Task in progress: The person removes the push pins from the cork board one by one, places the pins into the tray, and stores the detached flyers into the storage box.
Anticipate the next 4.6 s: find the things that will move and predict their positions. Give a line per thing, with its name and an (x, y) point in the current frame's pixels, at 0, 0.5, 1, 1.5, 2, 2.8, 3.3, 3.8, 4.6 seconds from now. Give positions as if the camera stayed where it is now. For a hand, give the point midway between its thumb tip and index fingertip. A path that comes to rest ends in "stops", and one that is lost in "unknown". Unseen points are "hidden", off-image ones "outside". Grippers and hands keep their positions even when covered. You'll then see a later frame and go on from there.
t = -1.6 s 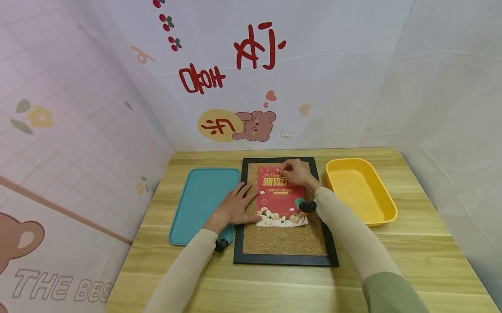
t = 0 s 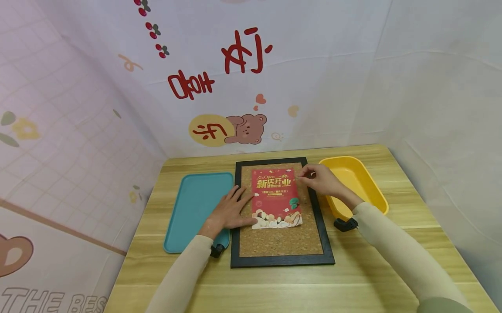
green push pin: (298, 177) (316, 175) (329, 172) (333, 169) (333, 170) (333, 173) stops
right hand: (300, 180) (319, 178) (331, 173) (335, 170) (335, 171) (335, 175) stops

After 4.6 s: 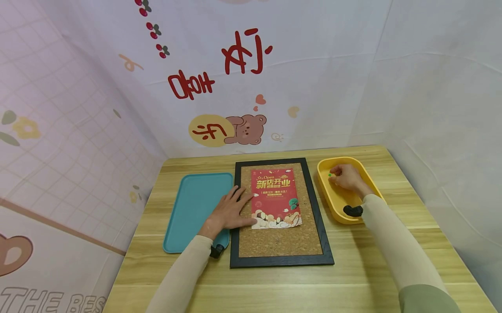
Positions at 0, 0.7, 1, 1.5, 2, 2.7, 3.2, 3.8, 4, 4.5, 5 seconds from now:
right hand: (332, 176) (334, 174) (335, 172) (332, 169) (319, 173) (302, 183) (298, 188) (296, 192) stops

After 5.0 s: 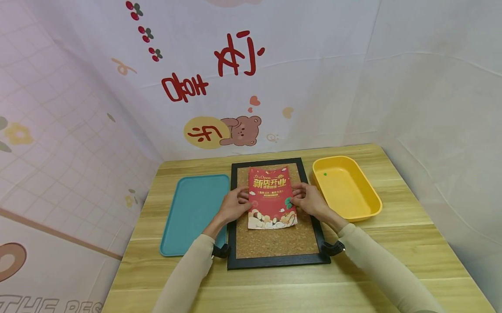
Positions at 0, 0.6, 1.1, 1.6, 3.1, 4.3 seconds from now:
red printed flyer: (271, 197) (268, 196) (262, 195) (255, 197) (221, 204) (201, 210)
left hand: (250, 196) (247, 195) (242, 195) (234, 196) (201, 202) (181, 209)
right hand: (292, 194) (289, 193) (286, 191) (277, 192) (243, 201) (223, 206)

